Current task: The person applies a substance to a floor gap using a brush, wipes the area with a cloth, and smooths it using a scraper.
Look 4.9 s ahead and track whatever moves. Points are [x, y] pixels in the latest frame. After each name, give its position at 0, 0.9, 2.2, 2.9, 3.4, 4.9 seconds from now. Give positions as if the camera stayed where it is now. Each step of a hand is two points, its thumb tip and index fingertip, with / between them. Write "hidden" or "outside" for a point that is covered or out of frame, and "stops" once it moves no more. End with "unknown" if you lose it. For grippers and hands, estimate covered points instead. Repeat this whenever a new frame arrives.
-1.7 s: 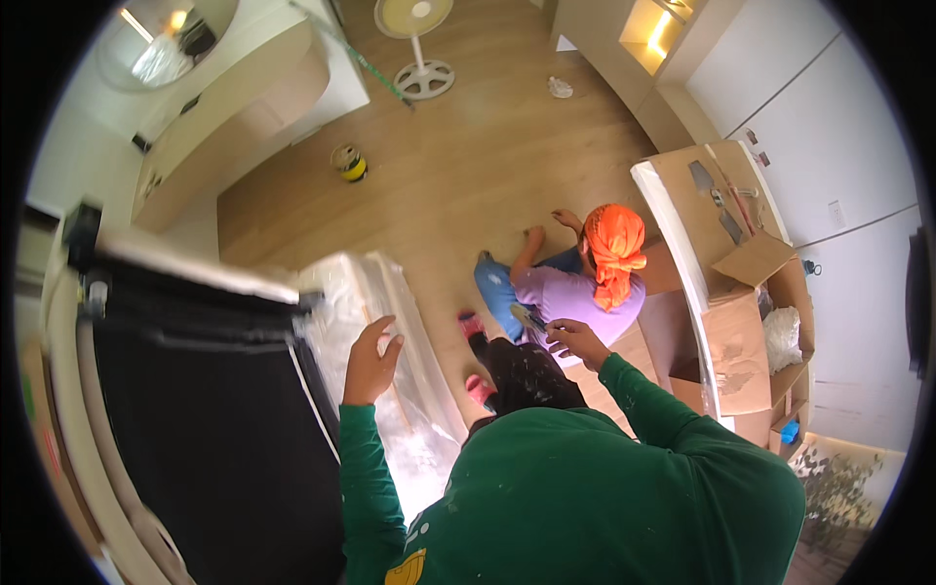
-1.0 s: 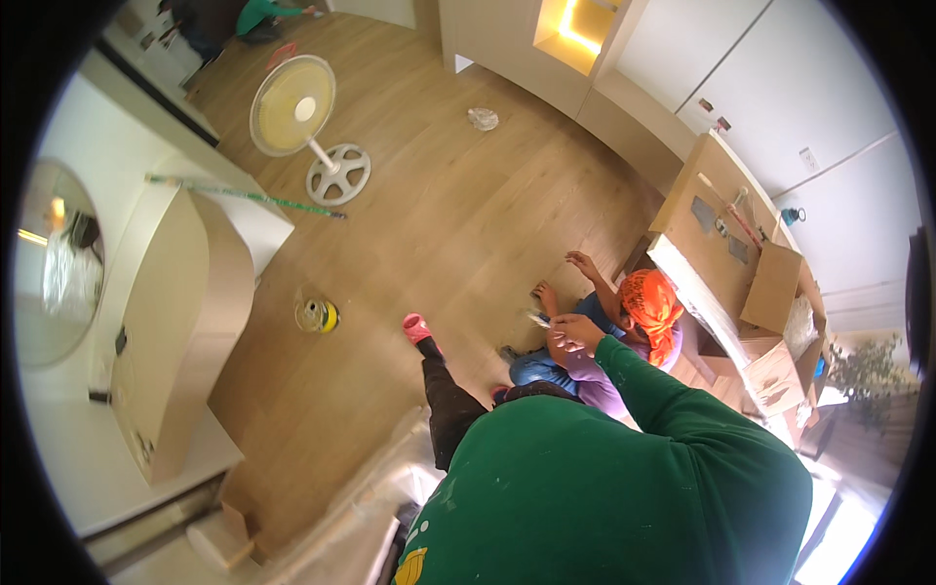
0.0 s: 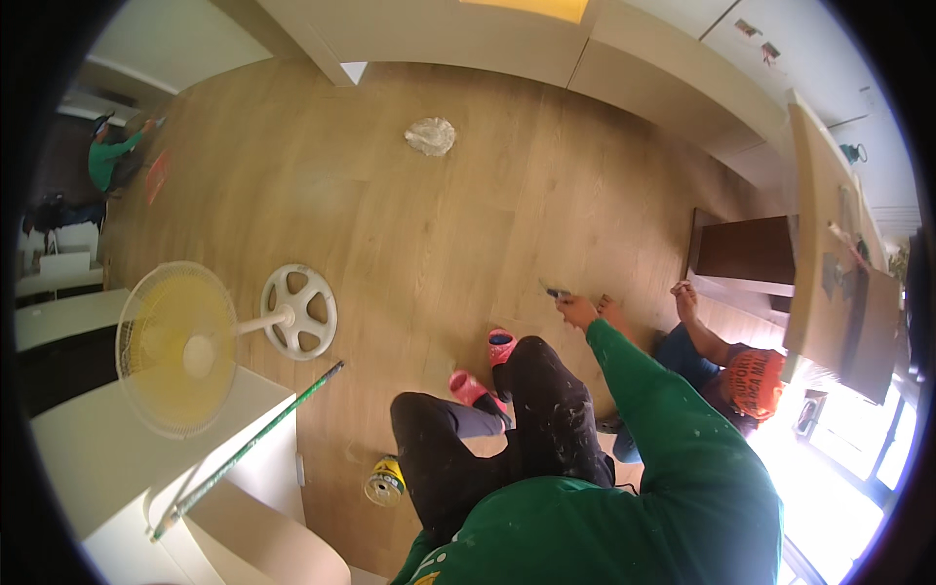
paintbrush with dark handle: [557, 294] [530, 233] [524, 238] stops
round white cloth rag: [430, 137] [430, 137] [394, 48] [453, 58] [370, 117] [375, 103]
left hand: [453, 465]/[457, 467] [368, 315]/[370, 322] [339, 154]/[325, 157] stops
right hand: [557, 304]/[556, 303] [516, 241]/[524, 224] [378, 53]/[383, 45] [431, 60]/[436, 50] [364, 122]/[357, 110] [366, 110]/[362, 101]

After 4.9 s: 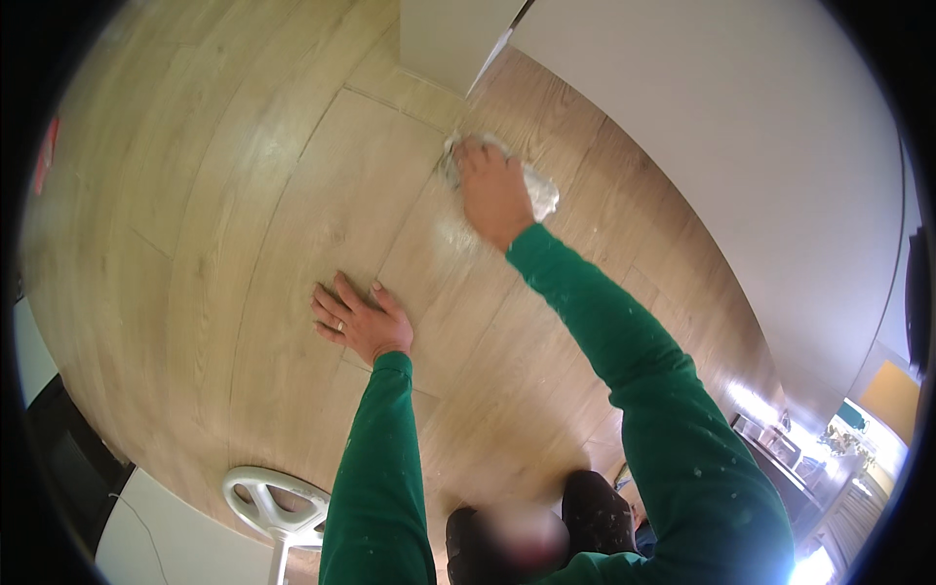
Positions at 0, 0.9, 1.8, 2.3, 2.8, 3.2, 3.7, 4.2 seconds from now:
round white cloth rag: [500, 178] [511, 175] [473, 218] [525, 143] [503, 151] [480, 210] [512, 155] [489, 194]
right hand: [468, 182]/[462, 147] [482, 166]/[475, 135] [462, 245]/[478, 199] [507, 153]/[524, 117] [492, 199]/[477, 163] [459, 221]/[495, 192] [479, 181]/[476, 145] [464, 189]/[464, 161]

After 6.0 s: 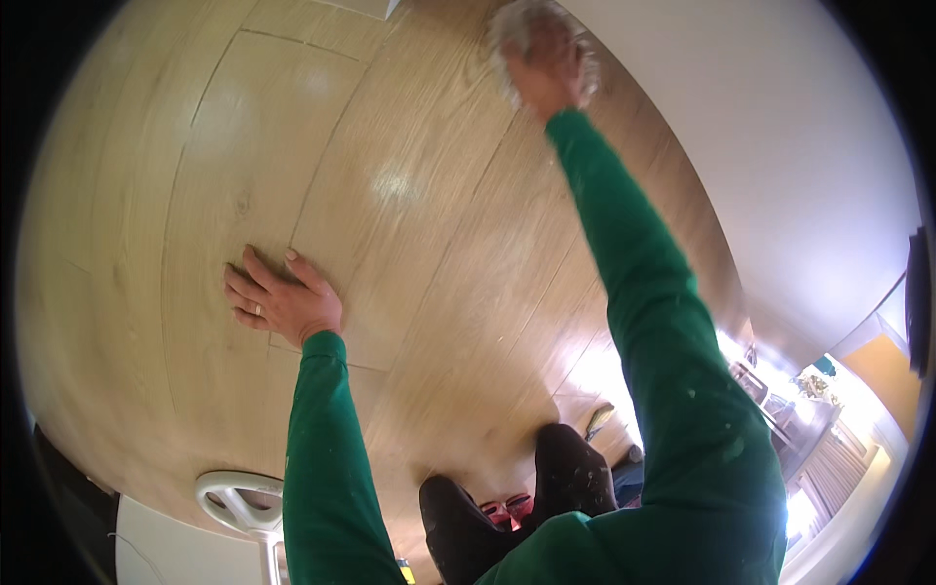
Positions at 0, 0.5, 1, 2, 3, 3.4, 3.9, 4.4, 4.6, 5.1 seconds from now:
round white cloth rag: [544, 56] [489, 197] [630, 109] [580, 124] [617, 89] [533, 270] [554, 352] [562, 362] [553, 373] [619, 239]
left hand: [292, 252]/[244, 250] [286, 262]/[240, 261] [287, 255]/[240, 252] [283, 253]/[232, 249] [283, 243]/[235, 242] [271, 251]/[224, 249] [271, 238]/[225, 238] [443, 281]/[421, 248] [556, 380]/[553, 354] [622, 258]/[629, 231]
right hand: [486, 88]/[509, 49] [467, 203]/[478, 156] [594, 70]/[610, 50] [567, 108]/[585, 77] [553, 80]/[578, 55] [507, 282]/[514, 238] [522, 355]/[544, 320] [671, 294]/[689, 291] [663, 297]/[676, 297] [655, 298]/[670, 298]

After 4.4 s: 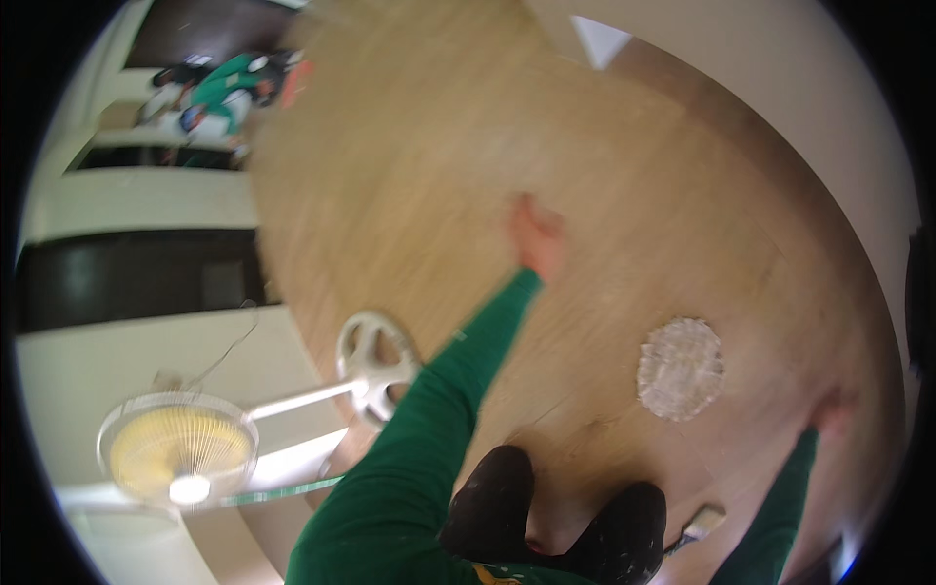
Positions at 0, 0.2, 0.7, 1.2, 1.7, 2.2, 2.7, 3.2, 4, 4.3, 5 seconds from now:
round white cloth rag: [680, 369] [669, 383] [761, 264] [716, 274] [718, 292] [718, 277] [732, 260] [727, 266] [709, 312] [732, 305] [730, 298]
left hand: [592, 239]/[578, 204] [673, 403]/[677, 366] [769, 296]/[775, 264] [715, 295]/[726, 274] [699, 306]/[719, 286] [706, 286]/[722, 268] [730, 259]/[737, 249] [728, 257]/[734, 251] [706, 320]/[717, 299] [723, 319]/[737, 300] [718, 315]/[732, 300]
right hand: [829, 383]/[849, 385] [824, 399]/[838, 404] [815, 391]/[831, 398] stops

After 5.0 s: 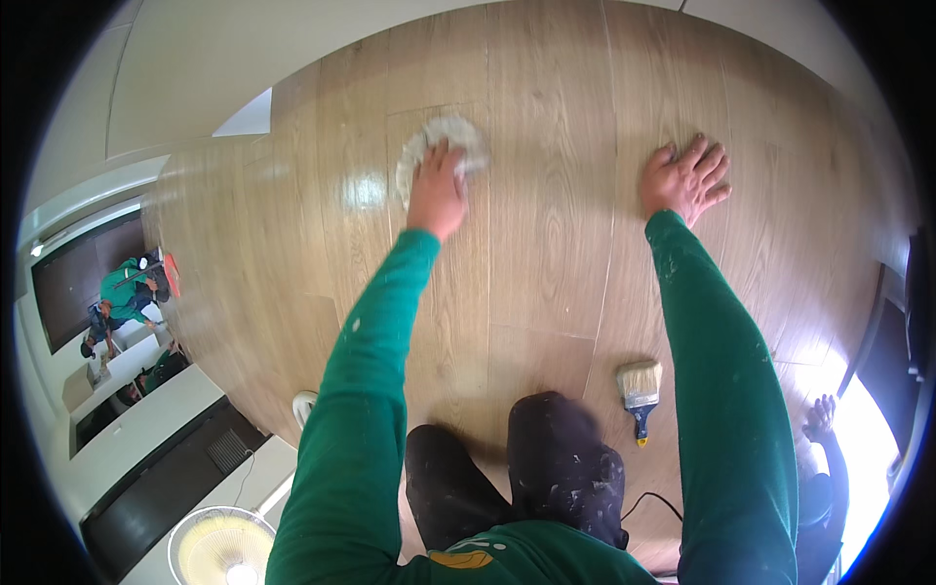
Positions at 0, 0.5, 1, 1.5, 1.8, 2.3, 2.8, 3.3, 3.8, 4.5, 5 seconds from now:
round white cloth rag: [442, 161] [452, 189] [429, 252] [360, 173] [371, 360] [345, 278] [324, 212] [321, 350] [288, 286] [272, 201] [256, 178]
left hand: [458, 181]/[461, 158] [465, 193]/[467, 170] [460, 253]/[439, 225] [386, 164]/[355, 158] [376, 331]/[355, 341] [364, 267]/[336, 262] [339, 193]/[315, 190] [325, 318]/[309, 330] [294, 276]/[279, 281] [286, 183]/[272, 179] [266, 157]/[254, 154]

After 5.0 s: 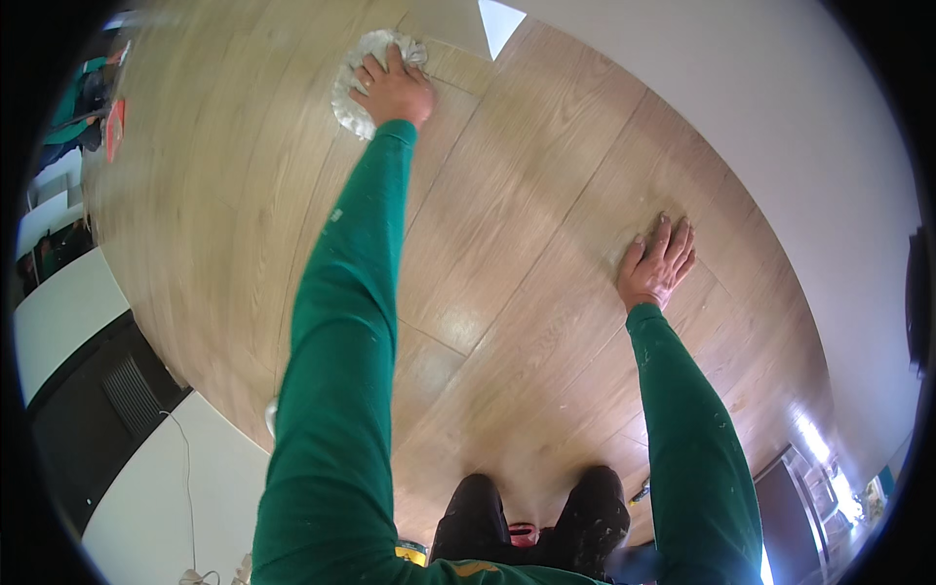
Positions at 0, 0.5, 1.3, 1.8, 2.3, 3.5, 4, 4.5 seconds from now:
round white cloth rag: [379, 83] [401, 172] [446, 136] [458, 99] [591, 156] [585, 186] [588, 213] [588, 213]
left hand: [424, 68]/[400, 45] [437, 163]/[436, 133] [470, 143]/[484, 110] [484, 111]/[496, 81] [616, 188]/[631, 163] [626, 185]/[611, 165] [556, 230]/[524, 194] [531, 226]/[492, 193]

